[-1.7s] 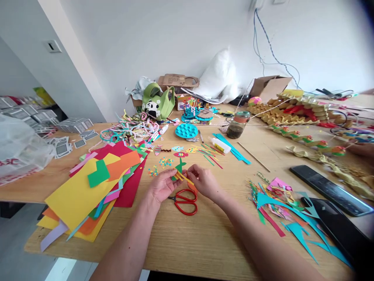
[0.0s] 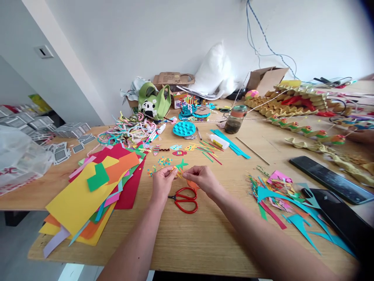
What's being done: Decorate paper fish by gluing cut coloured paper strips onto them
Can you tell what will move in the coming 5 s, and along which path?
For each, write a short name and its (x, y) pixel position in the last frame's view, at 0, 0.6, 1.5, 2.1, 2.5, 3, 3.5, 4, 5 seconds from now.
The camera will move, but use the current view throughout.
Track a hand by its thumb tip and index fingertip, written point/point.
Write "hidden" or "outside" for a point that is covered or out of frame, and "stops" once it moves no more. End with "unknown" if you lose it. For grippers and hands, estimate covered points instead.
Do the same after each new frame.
right hand: (180, 174)/(184, 178) (181, 175)/(188, 182) (181, 175)/(192, 182) (182, 173)/(188, 181) (183, 175)/(184, 178) (184, 175)/(184, 176) (186, 176)/(186, 181) stops

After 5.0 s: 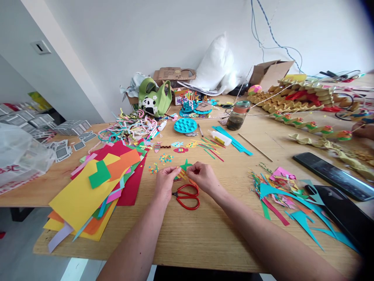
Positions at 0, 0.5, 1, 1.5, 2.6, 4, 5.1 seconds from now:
green paper fish with yellow stripes: (183, 169) (182, 169) (182, 169) (183, 169) (183, 170) (181, 168) (159, 161)
long yellow paper strip: (183, 172) (183, 172) (182, 172) (183, 172) (182, 173) (182, 172) (164, 155)
left hand: (184, 168)/(181, 169) (182, 167)/(179, 168) (182, 168)/(180, 169) (183, 168)/(181, 169) (183, 168)/(181, 168) (181, 166)/(179, 167) (161, 160)/(158, 161)
right hand: (189, 173)/(189, 176) (188, 171)/(188, 173) (184, 171)/(186, 175) (184, 171)/(187, 176) (182, 172)/(190, 178) (183, 171)/(186, 175) (183, 195)/(186, 195)

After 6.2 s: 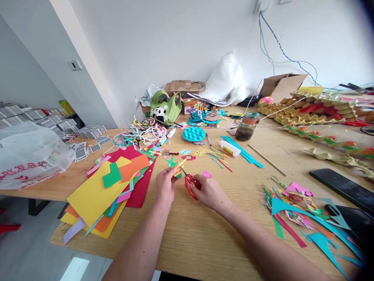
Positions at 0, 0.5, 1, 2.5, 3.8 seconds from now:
green paper fish with yellow stripes: (176, 169) (177, 170) (177, 170) (171, 169) (188, 176)
red-handled scissors: (190, 183) (190, 183) (190, 183) (189, 205) (189, 205)
long yellow paper strip: (181, 164) (181, 165) (180, 168) (172, 167) hidden
left hand: (179, 168)/(175, 169) (180, 169)/(176, 169) (180, 170)/(177, 169) (171, 166)/(168, 167) (190, 178)/(188, 174)
right hand: (189, 184)/(193, 189) (189, 184)/(193, 188) (190, 183)/(193, 188) (193, 178)/(190, 177) (195, 176)/(199, 173)

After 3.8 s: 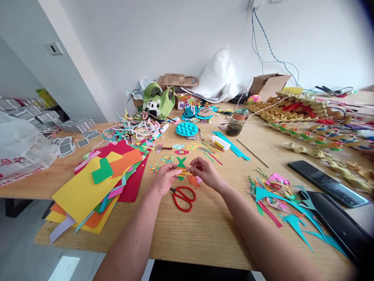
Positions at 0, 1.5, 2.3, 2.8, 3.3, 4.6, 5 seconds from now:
right hand: (188, 169)/(191, 167) (190, 167)/(191, 169) (187, 168)/(189, 172) (186, 168)/(189, 173) (186, 168)/(189, 173) (186, 171)/(188, 175) (185, 172)/(189, 177)

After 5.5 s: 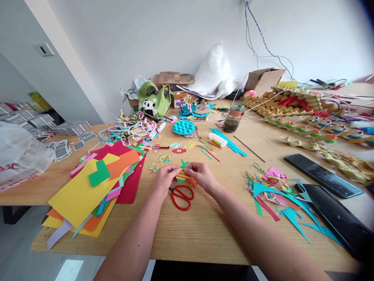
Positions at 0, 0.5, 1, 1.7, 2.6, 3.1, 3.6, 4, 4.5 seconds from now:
right hand: (183, 169)/(187, 173) (182, 170)/(186, 174) (204, 151)/(201, 158) (211, 159)/(210, 160) (207, 150)/(203, 149) (205, 153)/(201, 151) (205, 153)/(203, 152) (204, 151)/(202, 150) (207, 153)/(203, 152)

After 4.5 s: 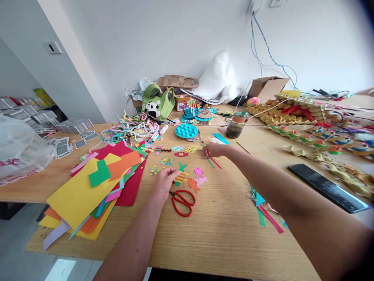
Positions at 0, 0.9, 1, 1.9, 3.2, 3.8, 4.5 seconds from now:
thin green paper strip: hidden (189, 158) (186, 158) (187, 173) (187, 172) (190, 169) (206, 166)
right hand: (210, 158)/(205, 157) (195, 154)/(197, 154) (191, 157)/(195, 158) (191, 175)/(192, 176) (192, 174)/(193, 176) (195, 171)/(196, 173) (213, 165)/(211, 165)

